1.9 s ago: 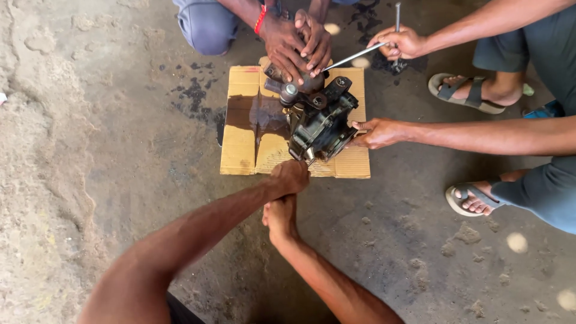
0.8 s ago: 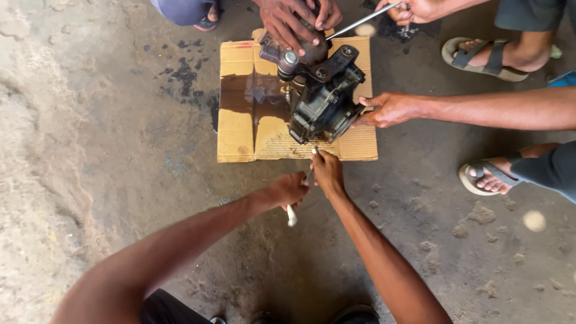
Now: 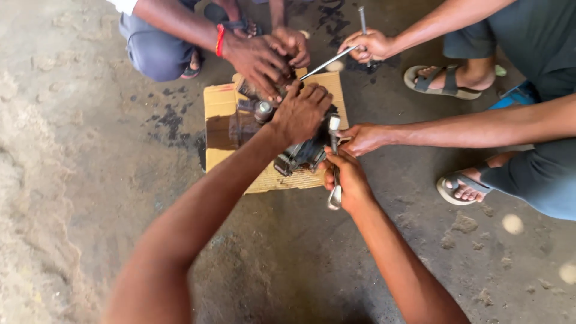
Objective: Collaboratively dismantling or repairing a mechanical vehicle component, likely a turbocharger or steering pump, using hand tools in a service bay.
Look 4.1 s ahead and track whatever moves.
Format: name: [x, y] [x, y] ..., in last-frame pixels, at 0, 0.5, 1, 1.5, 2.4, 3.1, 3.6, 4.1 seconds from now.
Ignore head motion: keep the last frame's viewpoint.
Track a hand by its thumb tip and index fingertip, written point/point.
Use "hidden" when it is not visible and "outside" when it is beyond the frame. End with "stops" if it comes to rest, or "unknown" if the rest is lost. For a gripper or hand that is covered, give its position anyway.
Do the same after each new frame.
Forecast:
silver offset ring spanner: [335, 162] [339, 149] [333, 136] [329, 141] [317, 151] [321, 151] [328, 149] [331, 147]
black metal pump assembly: [295, 124] [297, 127] [295, 128] [294, 130] [285, 148] [299, 135] [293, 139] [294, 138]
left hand: [318, 120]/[323, 100] [328, 129]/[332, 93] [330, 115]/[337, 98] [338, 118]/[322, 97] [329, 131]/[325, 114] [343, 134]/[339, 113] [343, 132]/[335, 115] [344, 128]/[337, 110]
right hand: [330, 155]/[326, 151] [331, 158]/[328, 143] [319, 136]/[323, 139] [328, 128]/[327, 139] [306, 153]/[299, 154] [279, 187]/[300, 190] [280, 186]/[300, 188] [302, 179]/[300, 184]

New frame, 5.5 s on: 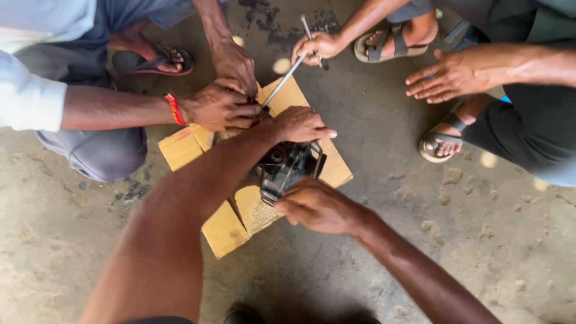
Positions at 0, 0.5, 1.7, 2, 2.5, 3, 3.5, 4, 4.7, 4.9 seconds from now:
silver offset ring spanner: [316, 176] [311, 181] [310, 189] [310, 190] [313, 187] [333, 166] [335, 152] [328, 156] [326, 171] [331, 172]
left hand: [334, 135]/[315, 143] [332, 142]/[321, 145] [335, 145]/[321, 148] [334, 144]/[322, 146] [322, 130]/[330, 129] [319, 131]/[326, 131] [314, 137]/[326, 137] [337, 134]/[329, 144] [338, 142]/[325, 149] [338, 144]/[324, 152]
right hand: [280, 215]/[300, 225] [269, 227]/[288, 230] [265, 250]/[281, 250] [297, 215]/[305, 216] [298, 219]/[294, 220] [327, 176]/[327, 175] [324, 158]/[337, 170] [319, 162]/[322, 176] [327, 128]/[325, 141] [330, 134]/[327, 146]

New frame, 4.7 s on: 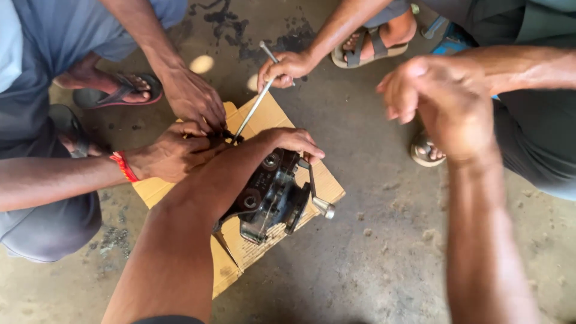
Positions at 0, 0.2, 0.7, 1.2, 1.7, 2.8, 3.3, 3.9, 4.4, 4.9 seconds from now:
silver offset ring spanner: [313, 187] [313, 202] [309, 212] [311, 208] [307, 202] [287, 204] [281, 216] [320, 188] [308, 187] [305, 184]
black metal pump assembly: [259, 187] [259, 183] [259, 186] [260, 190] [260, 192] [263, 176] [256, 187] [263, 189] [260, 182] [258, 181]
left hand: [322, 156]/[310, 164] [322, 158]/[309, 166] [324, 163]/[312, 171] [326, 166]/[314, 175] [327, 166]/[314, 176] [329, 162]/[313, 167] [318, 158]/[307, 170] [280, 180]/[283, 152] [285, 164]/[286, 138] [285, 162]/[286, 137]
right hand: [303, 156]/[303, 167] [307, 162]/[306, 173] [317, 184]/[310, 195] [295, 238]/[305, 224] [292, 221]/[293, 223] [333, 171]/[325, 187] [260, 232]/[260, 248] [317, 188]/[320, 205] [301, 190]/[306, 204] [300, 178]/[299, 184]

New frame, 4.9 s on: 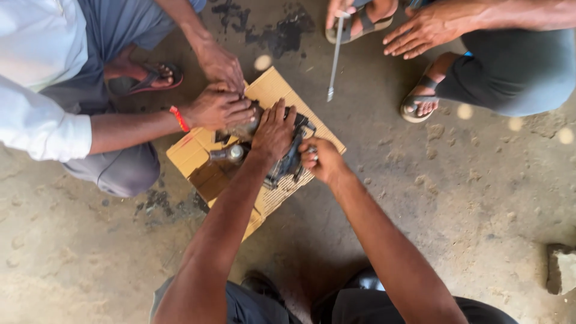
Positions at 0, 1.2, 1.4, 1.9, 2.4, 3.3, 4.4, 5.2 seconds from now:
silver offset ring spanner: [311, 144] [307, 203] [304, 202] [304, 208] [299, 204] [304, 192] [297, 154] [284, 167]
black metal pump assembly: [270, 146] [273, 136] [270, 133] [273, 136] [270, 134] [277, 124] [270, 110] [267, 117]
left hand: [293, 127]/[292, 105] [289, 104]/[280, 87] [290, 110]/[283, 88] [294, 110]/[285, 92] [297, 111]/[287, 92] [289, 118]/[291, 95] [293, 154]/[298, 147] [291, 159]/[295, 151]
right hand: [307, 139]/[307, 145] [307, 223]/[313, 203] [302, 223]/[307, 203] [301, 223]/[305, 207] [295, 221]/[302, 206] [299, 202]/[300, 202] [294, 172]/[309, 171] [282, 177]/[281, 175]

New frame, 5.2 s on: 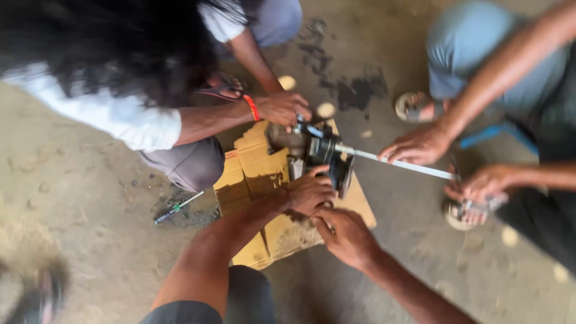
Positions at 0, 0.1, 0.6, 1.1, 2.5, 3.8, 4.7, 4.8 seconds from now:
silver offset ring spanner: [322, 214] [329, 220] [344, 218] [359, 215] [344, 193] [335, 189] [338, 178] [323, 194]
black metal pump assembly: [315, 160] [314, 161] [309, 162] [314, 172] [313, 159] [309, 157] [320, 154] [321, 158]
left hand: [323, 208]/[329, 201] [322, 211]/[330, 200] [328, 204]/[318, 173] [325, 210]/[317, 187] [327, 194]/[300, 181] [324, 194]/[303, 179] stops
right hand: [317, 223]/[315, 221] [317, 223]/[314, 223] [326, 219]/[323, 223] [366, 176]/[358, 186] [375, 105]/[367, 133] [325, 159]/[325, 183] [421, 136]/[402, 152] [325, 158]/[319, 169]

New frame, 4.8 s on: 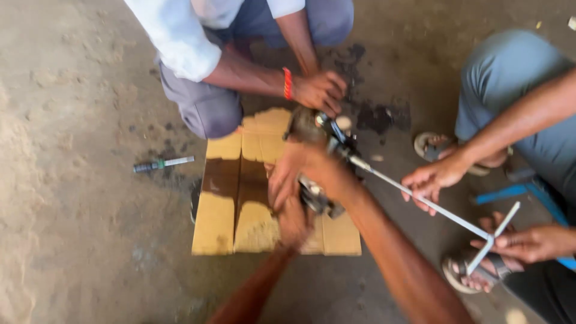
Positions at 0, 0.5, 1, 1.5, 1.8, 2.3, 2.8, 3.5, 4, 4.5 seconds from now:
silver offset ring spanner: [311, 193] [308, 209] [293, 240] [282, 246] [306, 227] [288, 252] [286, 236] [296, 244] [290, 240] [287, 242]
black metal pump assembly: [321, 162] [327, 152] [324, 162] [320, 161] [316, 162] [318, 168] [312, 159] [315, 162] stops
left hand: [315, 205]/[298, 180] [320, 207]/[303, 181] [320, 205]/[299, 183] [313, 202]/[287, 171] [279, 211]/[286, 180] [303, 188]/[312, 173] [318, 176]/[325, 168] [318, 173]/[327, 163] [321, 177]/[331, 164] [326, 176]/[332, 174]
right hand: [324, 156]/[315, 168] [329, 183]/[328, 203] [235, 267]/[235, 268] [298, 221]/[301, 218] [304, 218]/[302, 221] [307, 218]/[300, 228] [305, 206]/[298, 215] [315, 212]/[306, 220] [308, 207]/[301, 216] [304, 211]/[298, 220]

